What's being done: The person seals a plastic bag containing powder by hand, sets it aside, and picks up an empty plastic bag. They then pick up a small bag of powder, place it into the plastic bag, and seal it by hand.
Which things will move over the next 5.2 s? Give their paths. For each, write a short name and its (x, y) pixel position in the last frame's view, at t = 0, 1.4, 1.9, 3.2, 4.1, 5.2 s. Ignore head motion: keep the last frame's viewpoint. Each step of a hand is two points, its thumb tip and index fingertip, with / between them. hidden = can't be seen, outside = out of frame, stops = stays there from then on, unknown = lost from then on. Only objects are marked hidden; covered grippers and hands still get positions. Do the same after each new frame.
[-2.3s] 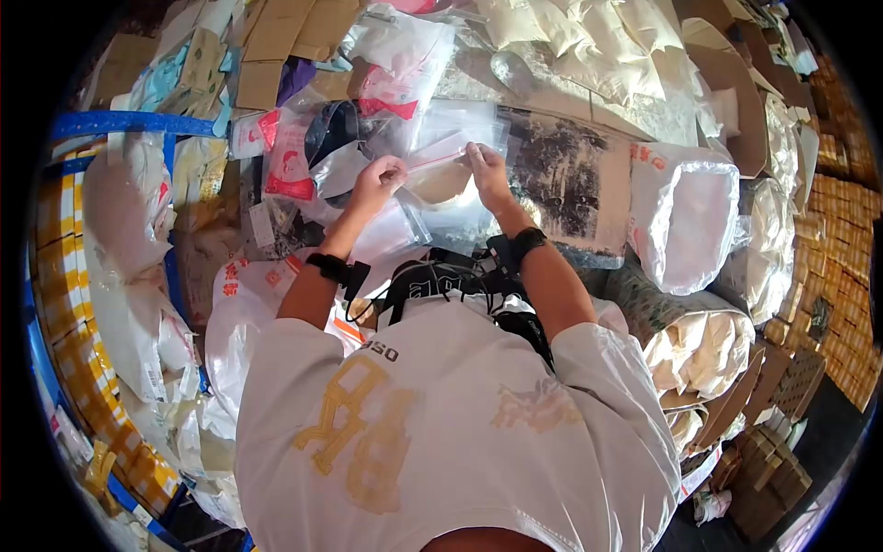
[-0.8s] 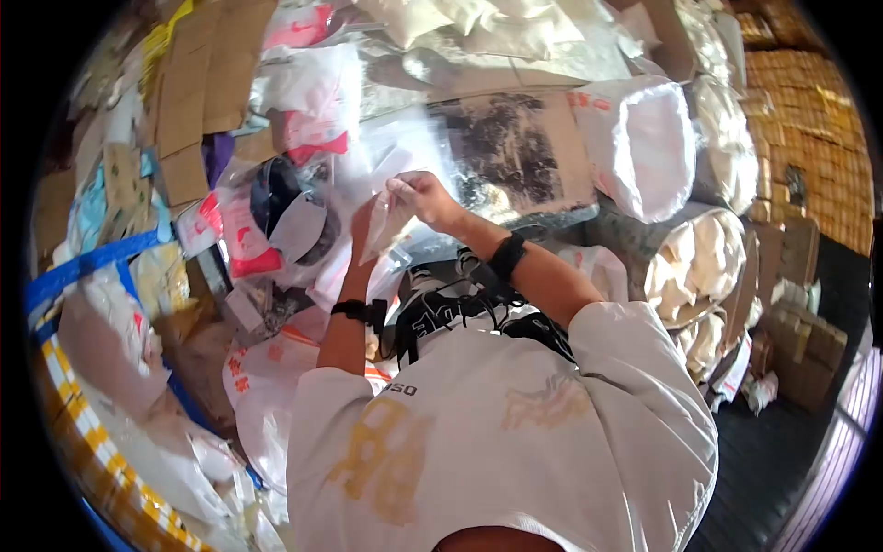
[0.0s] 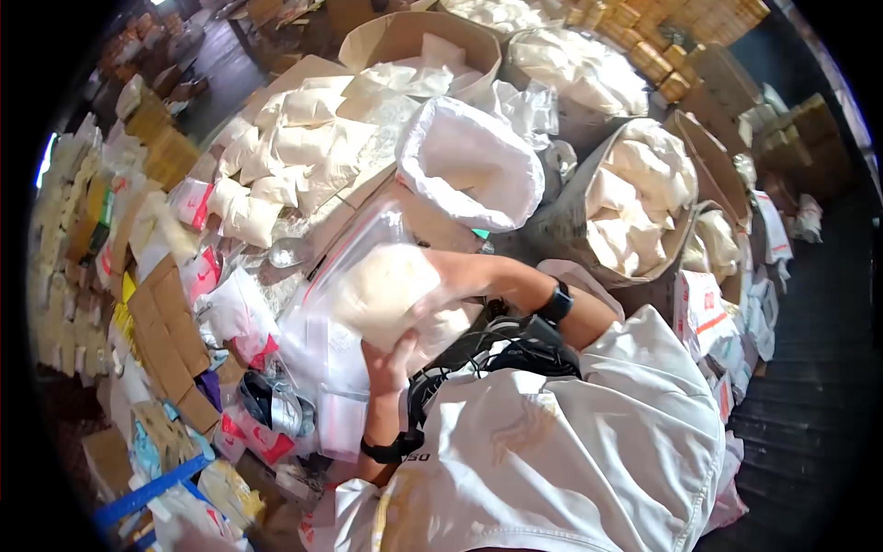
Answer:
empty clear zip bag with red seal line: hidden hidden hidden hidden (314, 345) (295, 405)
left hand: (410, 333)/(402, 311) (453, 253)/(450, 252) (456, 252)/(454, 249) (362, 438)/(360, 442) (331, 443)/(329, 448) (272, 429)/(268, 408)
right hand: (417, 319)/(373, 271) (545, 37)/(540, 42) (615, 128)/(600, 126) (324, 263)/(322, 258) (325, 323)/(322, 322) (310, 379)/(315, 385)

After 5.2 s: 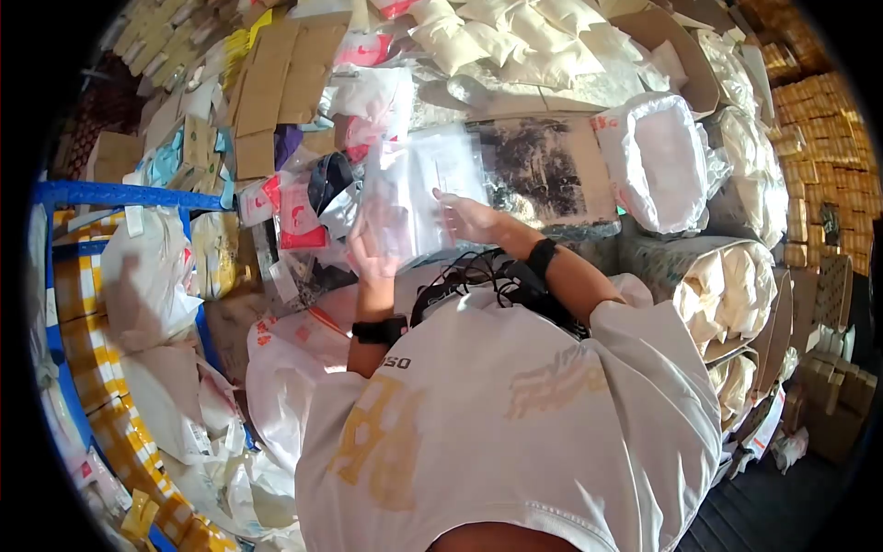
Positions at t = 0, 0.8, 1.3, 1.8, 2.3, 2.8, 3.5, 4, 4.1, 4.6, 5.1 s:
empty clear zip bag with red seal line: (402, 204) (418, 186) (417, 199) (416, 194) (418, 194) (409, 198) (445, 175) (437, 187) (439, 186) (442, 190) (430, 189)
left hand: (363, 206)/(378, 185) (432, 207)/(410, 188) (422, 216)/(424, 207) (407, 206)/(412, 203) (410, 207)/(417, 206) (399, 204)/(404, 204) (451, 192)/(447, 183) (437, 204)/(439, 196) (439, 206)/(442, 195) (444, 217)/(444, 198) (432, 217)/(433, 198)
right hand: (437, 194)/(425, 204) (417, 193)/(414, 197) (412, 197)/(422, 207) (433, 184)/(436, 167) (428, 186)/(428, 173) (432, 185)/(425, 192) (444, 170)/(444, 174) (436, 190)/(440, 191) (439, 194)/(443, 194) (437, 195)/(442, 198) (430, 189)/(432, 194)

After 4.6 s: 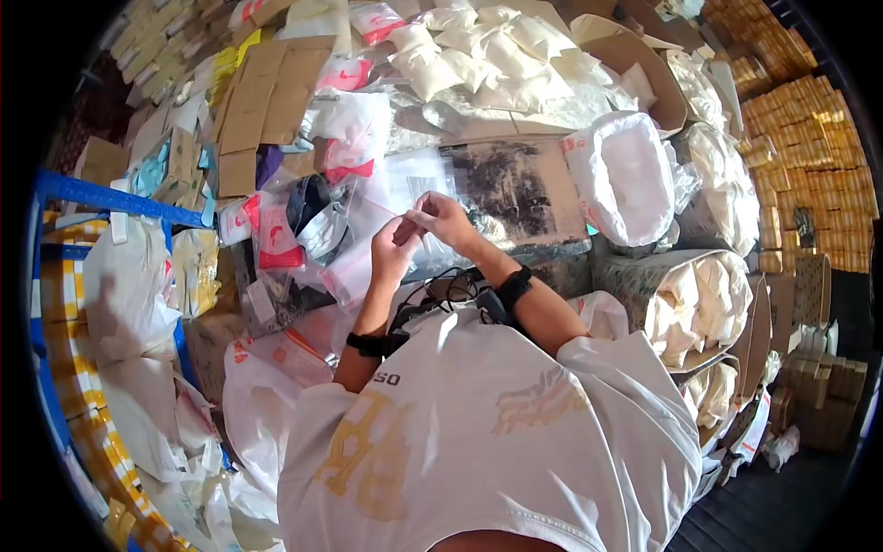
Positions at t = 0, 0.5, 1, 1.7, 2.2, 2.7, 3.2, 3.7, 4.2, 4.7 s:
empty clear zip bag with red seal line: (415, 207) (405, 206) (399, 207) stops
left hand: (418, 234)/(418, 215) (406, 233)/(407, 215) (403, 234)/(403, 217) (402, 234)/(401, 227) (400, 234)/(398, 224) (399, 230)/(395, 222) (406, 233)/(397, 220) stops
right hand: (410, 211)/(416, 215) (404, 206)/(406, 211) (399, 218)/(405, 215) (398, 218)/(400, 216) stops

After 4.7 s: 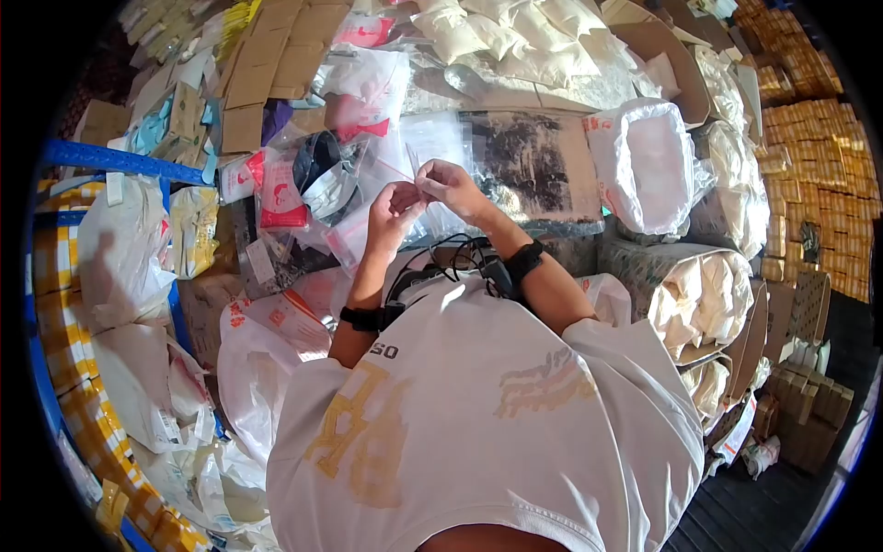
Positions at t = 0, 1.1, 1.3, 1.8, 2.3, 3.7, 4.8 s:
empty clear zip bag with red seal line: (417, 171) (483, 130) (507, 116) (548, 109) (549, 107) (545, 110) (542, 109)
left hand: (424, 202)/(416, 187) (472, 161)/(466, 138) (495, 161)/(491, 140) (527, 152)/(518, 140) (537, 154)/(515, 128) (534, 165)/(521, 135) (524, 155)/(518, 134)
right hand: (420, 181)/(420, 184) (474, 134)/(470, 142) (504, 132)/(499, 142) (549, 132)/(545, 135) (551, 133)/(548, 133) (548, 135)/(545, 135) (540, 133)/(541, 135)

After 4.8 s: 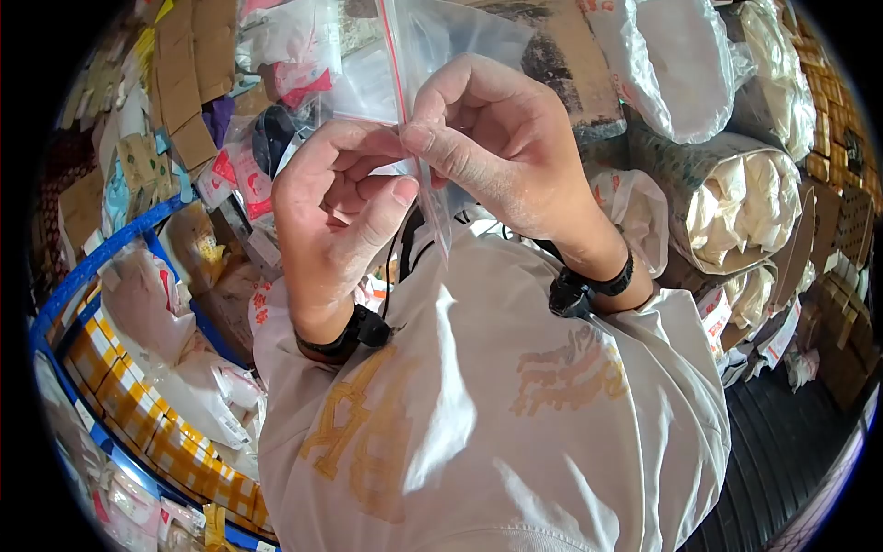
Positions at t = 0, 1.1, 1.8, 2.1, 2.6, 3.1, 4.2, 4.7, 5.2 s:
empty clear zip bag with red seal line: (418, 76) (403, 82) (409, 86) (415, 85) (411, 83) (398, 84) (394, 84) (395, 90) (401, 89)
left hand: (405, 183)/(393, 137) (391, 178)/(385, 137) (394, 181)/(392, 147) (397, 178)/(397, 146) (393, 173)/(394, 146) (379, 175)/(383, 149) (390, 177)/(382, 146) stops
right hand: (415, 138)/(428, 130) (400, 141)/(415, 130) (410, 147)/(422, 139) (417, 144)/(429, 137) (412, 141)/(419, 134) (391, 160)/(413, 139) (389, 154)/(407, 138) (392, 158)/(410, 142) (395, 162)/(416, 141)

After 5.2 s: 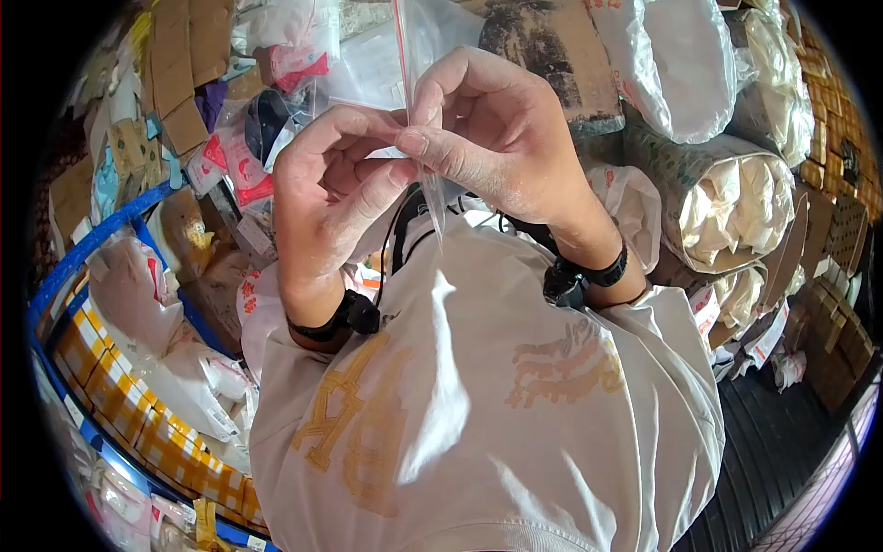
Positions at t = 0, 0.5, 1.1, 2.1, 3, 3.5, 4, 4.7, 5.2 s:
empty clear zip bag with red seal line: (417, 69) (409, 63) (353, 99) (350, 109) (362, 97) (361, 106) (367, 112) (299, 174) (298, 186)
left hand: (405, 166)/(394, 133) (405, 157)/(397, 117) (368, 146)/(358, 124) (362, 162)/(356, 130) (380, 152)/(370, 125) (367, 150)/(368, 124) (382, 151)/(378, 127) (306, 193)/(302, 196) (310, 198)/(307, 198)
right hand: (407, 145)/(429, 124) (400, 120)/(411, 108) (352, 127)/(367, 119) (352, 143)/(358, 114) (369, 138)/(376, 113) (369, 125)/(375, 106) (373, 133)/(377, 118) (290, 169)/(313, 168) (304, 188)/(309, 192)

